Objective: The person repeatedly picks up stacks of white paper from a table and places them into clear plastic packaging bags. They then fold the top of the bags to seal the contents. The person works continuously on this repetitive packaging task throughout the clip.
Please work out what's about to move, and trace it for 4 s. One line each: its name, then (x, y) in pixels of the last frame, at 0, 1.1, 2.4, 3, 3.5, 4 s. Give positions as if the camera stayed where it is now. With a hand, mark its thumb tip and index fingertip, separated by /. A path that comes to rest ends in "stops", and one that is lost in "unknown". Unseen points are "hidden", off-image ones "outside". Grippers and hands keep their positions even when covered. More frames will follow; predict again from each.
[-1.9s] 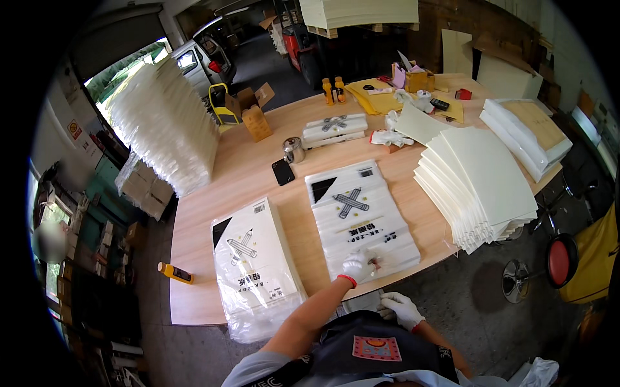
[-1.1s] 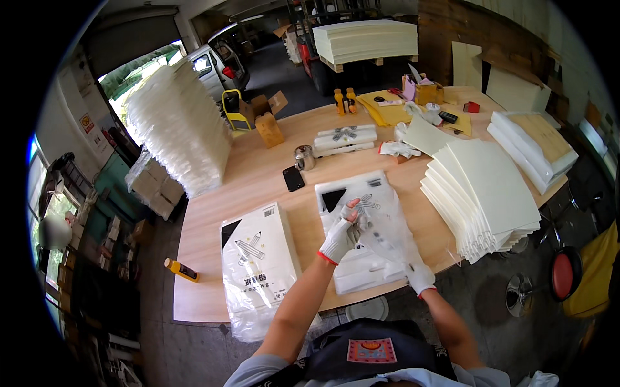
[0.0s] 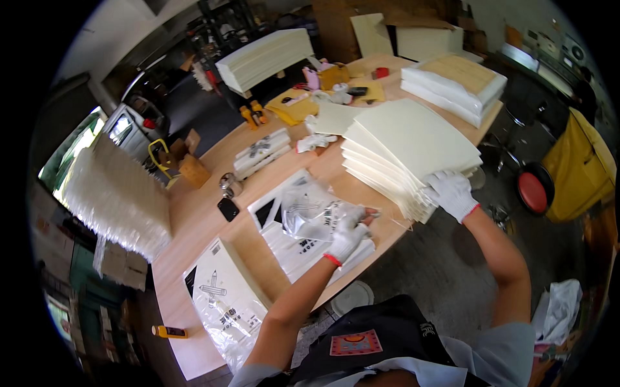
clear printed plastic bag: (322, 213) (302, 226) (309, 249) (317, 268) (328, 264) (215, 307)
bundle of white paper sheets: (422, 140) (357, 218) (325, 259) (318, 265) (328, 260) (213, 302)
left hand: (370, 216)/(373, 211) (307, 219)/(304, 198) (346, 287)/(344, 281) (326, 329)/(319, 330) (318, 314)/(311, 310) (225, 352)/(216, 346)
right hand: (429, 188)/(434, 181) (397, 250)/(398, 238) (376, 256)/(375, 241) (388, 296)/(397, 297) (389, 277)/(385, 276) (258, 313)/(270, 312)

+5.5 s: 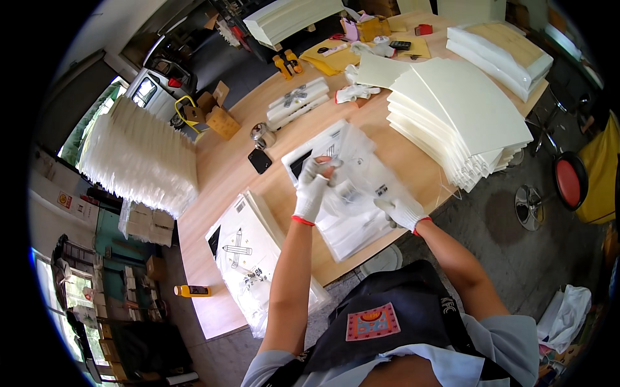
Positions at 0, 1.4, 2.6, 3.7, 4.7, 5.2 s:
clear printed plastic bag: (354, 184) (352, 187) (381, 185) (366, 167) (363, 169) (354, 200)
bundle of white paper sheets: (472, 104) (472, 104) (472, 104) (439, 172) (393, 192) (367, 215)
left hand: (330, 168)/(329, 160) (360, 211)/(357, 211) (431, 254)/(445, 246) (406, 194)/(412, 173) (394, 237)/(407, 223) (385, 250)/(391, 242)
right hand: (378, 199)/(383, 209) (384, 223)/(382, 230) (404, 238)/(401, 229) (466, 202)/(463, 184) (405, 208)/(400, 197) (414, 233)/(417, 219)

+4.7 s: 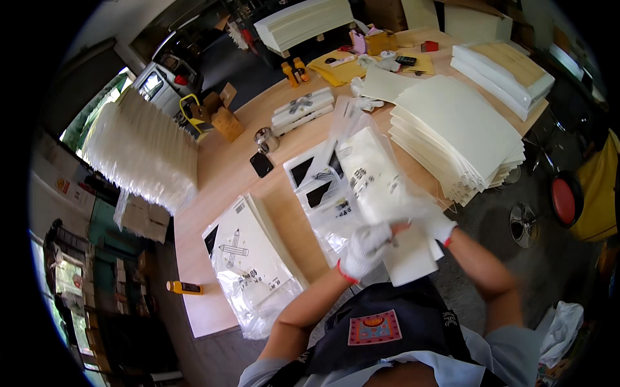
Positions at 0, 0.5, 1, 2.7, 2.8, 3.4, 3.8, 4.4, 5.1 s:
clear printed plastic bag: (360, 179) (350, 209) (355, 233) (247, 263) stops
bundle of white paper sheets: (387, 203) (361, 224) (357, 236) (245, 256) stops
clear printed plastic bag: (331, 213) (331, 213) (331, 213) (331, 213) (331, 213) (353, 210) (358, 206) (357, 208) (362, 204)
left hand: (387, 246)/(400, 233) (378, 259)/(383, 251) (343, 310)/(337, 310) (242, 297)/(232, 293) (243, 297)/(230, 293) (366, 236)/(363, 230) (360, 228)/(357, 223) (350, 218)/(351, 217) (320, 182)/(329, 178)
right hand: (399, 219)/(394, 209) (406, 243)/(410, 230) (425, 286)/(432, 286) (287, 277)/(291, 277) (290, 284)/(293, 284) (373, 274)/(370, 274) (380, 252)/(376, 252) (373, 233)/(370, 236) (389, 223)/(390, 234)

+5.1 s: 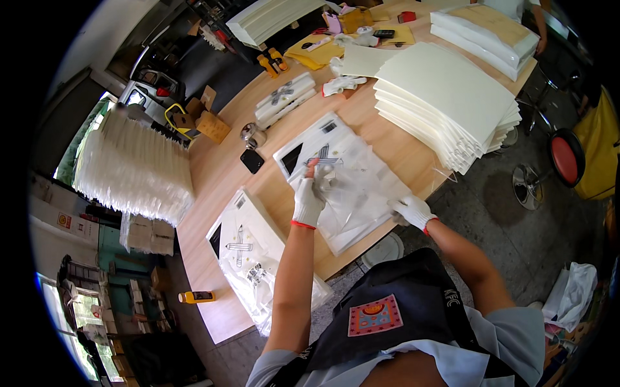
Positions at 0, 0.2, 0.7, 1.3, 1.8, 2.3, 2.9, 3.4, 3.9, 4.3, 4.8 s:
clear printed plastic bag: (356, 186) (343, 180) (356, 180) (371, 155) (349, 163) (324, 166) (348, 176) (349, 201) (355, 217) (359, 210) (231, 251)
bundle of white paper sheets: (452, 89) (452, 89) (452, 89) (461, 84) (430, 157) (382, 168) (365, 173) (359, 218) (355, 214) (358, 205) (231, 246)
left hand: (312, 168)/(321, 163) (342, 175)/(346, 169) (419, 227)/(424, 219) (432, 157)/(433, 147) (397, 181)/(398, 163) (305, 154)/(311, 131) (417, 213)/(426, 196) (362, 261)/(360, 253) (355, 288)/(349, 290) (349, 274)/(357, 274) (237, 307)/(232, 300)
right hand: (390, 200)/(393, 211) (373, 192)/(376, 196) (383, 217)/(382, 206) (478, 143)/(479, 132) (468, 175)/(458, 163) (435, 203)/(436, 190) (372, 194)/(368, 192) (418, 219)/(425, 219) (427, 254)/(434, 255) (435, 226)/(435, 228) (295, 257)/(302, 260)

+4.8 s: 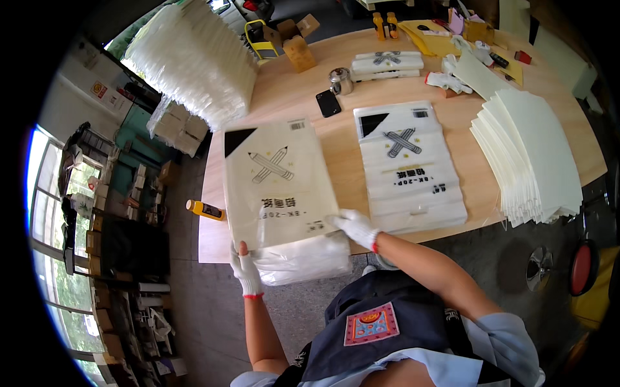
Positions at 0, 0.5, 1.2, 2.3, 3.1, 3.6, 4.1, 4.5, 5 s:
clear printed plastic bag: (277, 189) (291, 207) stops
bundle of white paper sheets: (277, 183) (288, 199) stops
clear printed plastic bag: (409, 164) (409, 164) (416, 176) (452, 170) (439, 159) (440, 181) (399, 167) (442, 171) (415, 192)
bundle of white paper sheets: (541, 150) (541, 150) (541, 150) (541, 150) (500, 188) (500, 189) (444, 225) (429, 173) (416, 210)
left hand: (249, 246)/(245, 236) (320, 217)/(318, 199) (408, 194)/(409, 194) (460, 210)/(465, 205) (471, 186)/(473, 182) (465, 190)/(466, 159) (435, 246)/(443, 221) (466, 235)/(480, 231) (417, 261)/(423, 250)
right hand: (331, 221)/(334, 226) (385, 259)/(383, 258) (422, 218)/(416, 220) (469, 219)/(472, 217) (522, 234)/(530, 219) (500, 221)/(501, 216) (467, 234)/(466, 234) (422, 202)/(423, 186) (457, 235)/(464, 231)

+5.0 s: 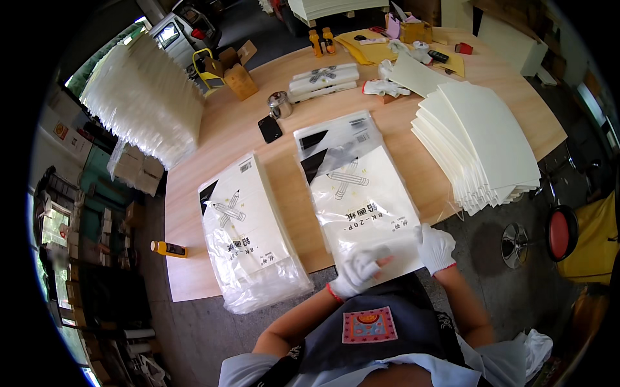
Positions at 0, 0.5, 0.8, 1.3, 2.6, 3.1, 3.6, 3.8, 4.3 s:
clear printed plastic bag: (360, 201) (363, 229) (363, 215) (366, 224) (242, 235) stops
bundle of white paper sheets: (368, 218) (363, 227) (363, 211) (365, 216) (239, 226) stops
clear printed plastic bag: (336, 134) (336, 134) (336, 134) (336, 134) (336, 134) (363, 180) (381, 180) (376, 193) (410, 189)
left hand: (378, 267)/(381, 255) (333, 293)/(323, 295) (329, 272)/(328, 271) (331, 285)/(327, 282) (234, 268)/(218, 254) (367, 215)/(364, 214) (354, 172)/(355, 168) (352, 170)/(353, 158) (403, 216)/(410, 205)
right hand: (415, 236)/(422, 231) (416, 292)/(423, 297) (422, 272)/(428, 275) (414, 244)/(418, 248) (314, 288)/(313, 287) (371, 267)/(368, 266) (375, 196)/(371, 200) (389, 218)/(392, 226) (413, 214)/(415, 211)

